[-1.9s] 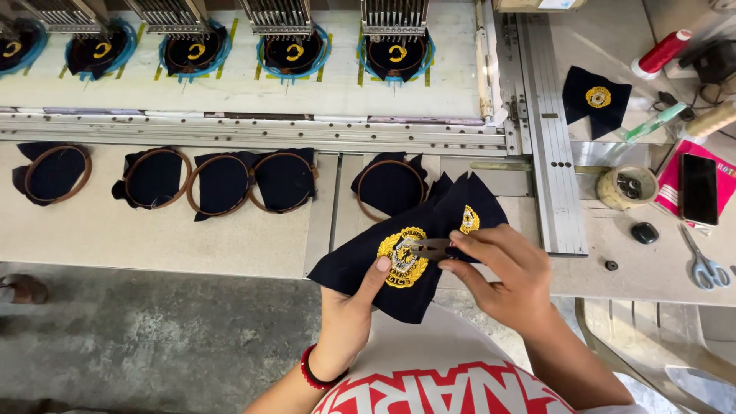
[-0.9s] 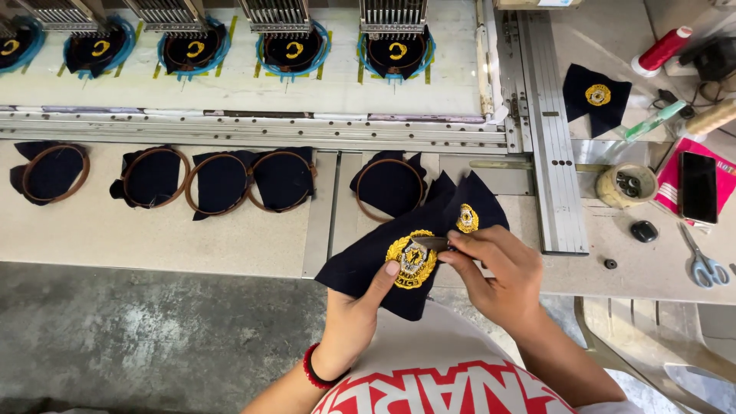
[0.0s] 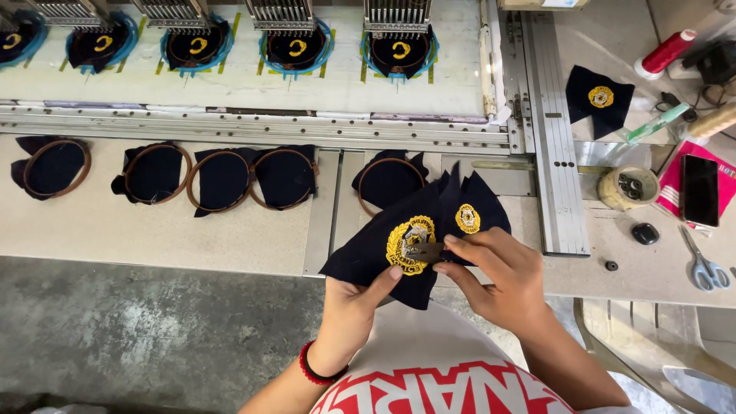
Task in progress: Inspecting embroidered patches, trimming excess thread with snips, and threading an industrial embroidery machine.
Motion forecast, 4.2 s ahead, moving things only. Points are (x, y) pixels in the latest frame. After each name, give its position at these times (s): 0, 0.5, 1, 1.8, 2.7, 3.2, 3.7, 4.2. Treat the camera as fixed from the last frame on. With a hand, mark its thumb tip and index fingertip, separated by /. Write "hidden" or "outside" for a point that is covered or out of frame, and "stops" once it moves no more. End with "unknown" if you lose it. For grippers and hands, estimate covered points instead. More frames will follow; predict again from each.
left hand: (401, 262)/(400, 223) (396, 262)/(397, 223) (397, 270)/(401, 254) (393, 270)/(398, 270) (396, 269)/(394, 250) (398, 270)/(396, 250) (400, 272)/(396, 252) (399, 272)/(391, 264)

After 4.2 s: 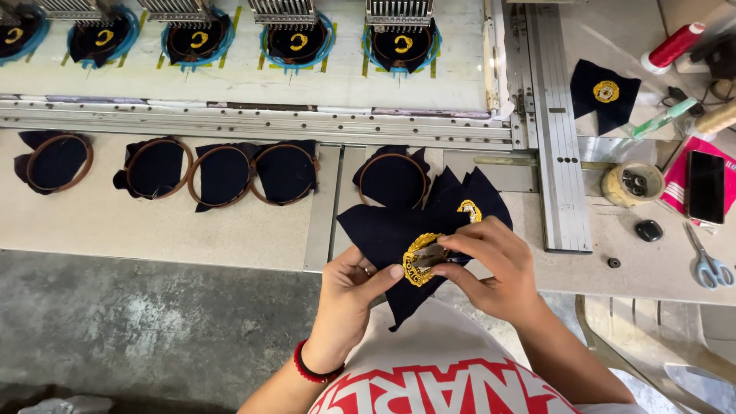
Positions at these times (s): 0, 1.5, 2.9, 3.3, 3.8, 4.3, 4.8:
navy fabric piece with gold embroidered badge: (414, 251) (414, 259) (414, 252) (417, 250) (426, 248) (433, 232) (406, 204)
red and blue thread snips: (437, 255) (435, 260) (435, 254) (447, 253) (472, 243) (484, 215) (481, 159)
left hand: (399, 270)/(391, 261) (398, 265)/(395, 254) (403, 264)/(399, 254) (403, 260)/(394, 263) (416, 253)/(415, 252) (419, 224)/(414, 223) (358, 187)/(358, 185)
right hand: (432, 267)/(446, 242) (435, 267)/(445, 245) (425, 264)/(437, 256) (442, 265)/(448, 239) (457, 252)/(463, 231) (470, 228)/(466, 214) (466, 173)/(474, 155)

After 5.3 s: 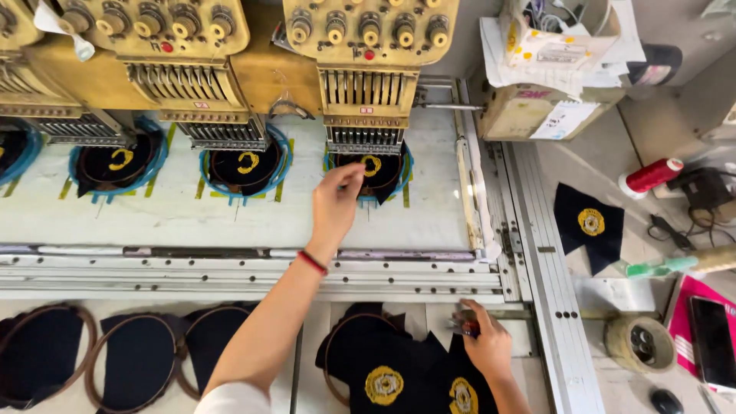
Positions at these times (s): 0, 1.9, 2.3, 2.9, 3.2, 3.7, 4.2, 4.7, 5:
red and blue thread snips: (467, 323) hidden (404, 231) stops

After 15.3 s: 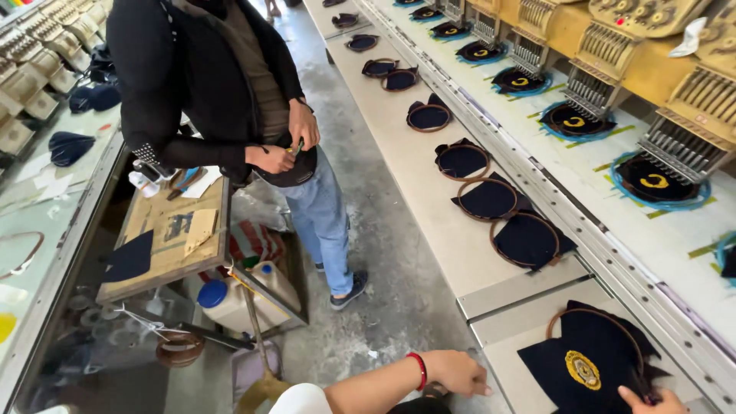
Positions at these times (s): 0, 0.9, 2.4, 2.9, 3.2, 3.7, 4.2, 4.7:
navy fabric piece with gold embroidered badge: (583, 369) (488, 357) outside outside outside (579, 389) stops
mint green paper booklet: hidden (340, 184) (340, 184) (474, 242) (471, 239) (495, 351) (514, 316) (497, 310)
left hand: (491, 394)/(473, 392) (487, 347)/(495, 342) (490, 410)/(492, 412) (496, 282)/(489, 276) (473, 274)/(473, 275) (452, 349)/(455, 358) (445, 312)/(446, 318) (467, 373)/(475, 339)
right hand: (618, 385)/(644, 393) (544, 374)/(537, 365) outside outside outside (514, 392)/(500, 396) (511, 382)/(517, 389) (469, 354)/(477, 362)

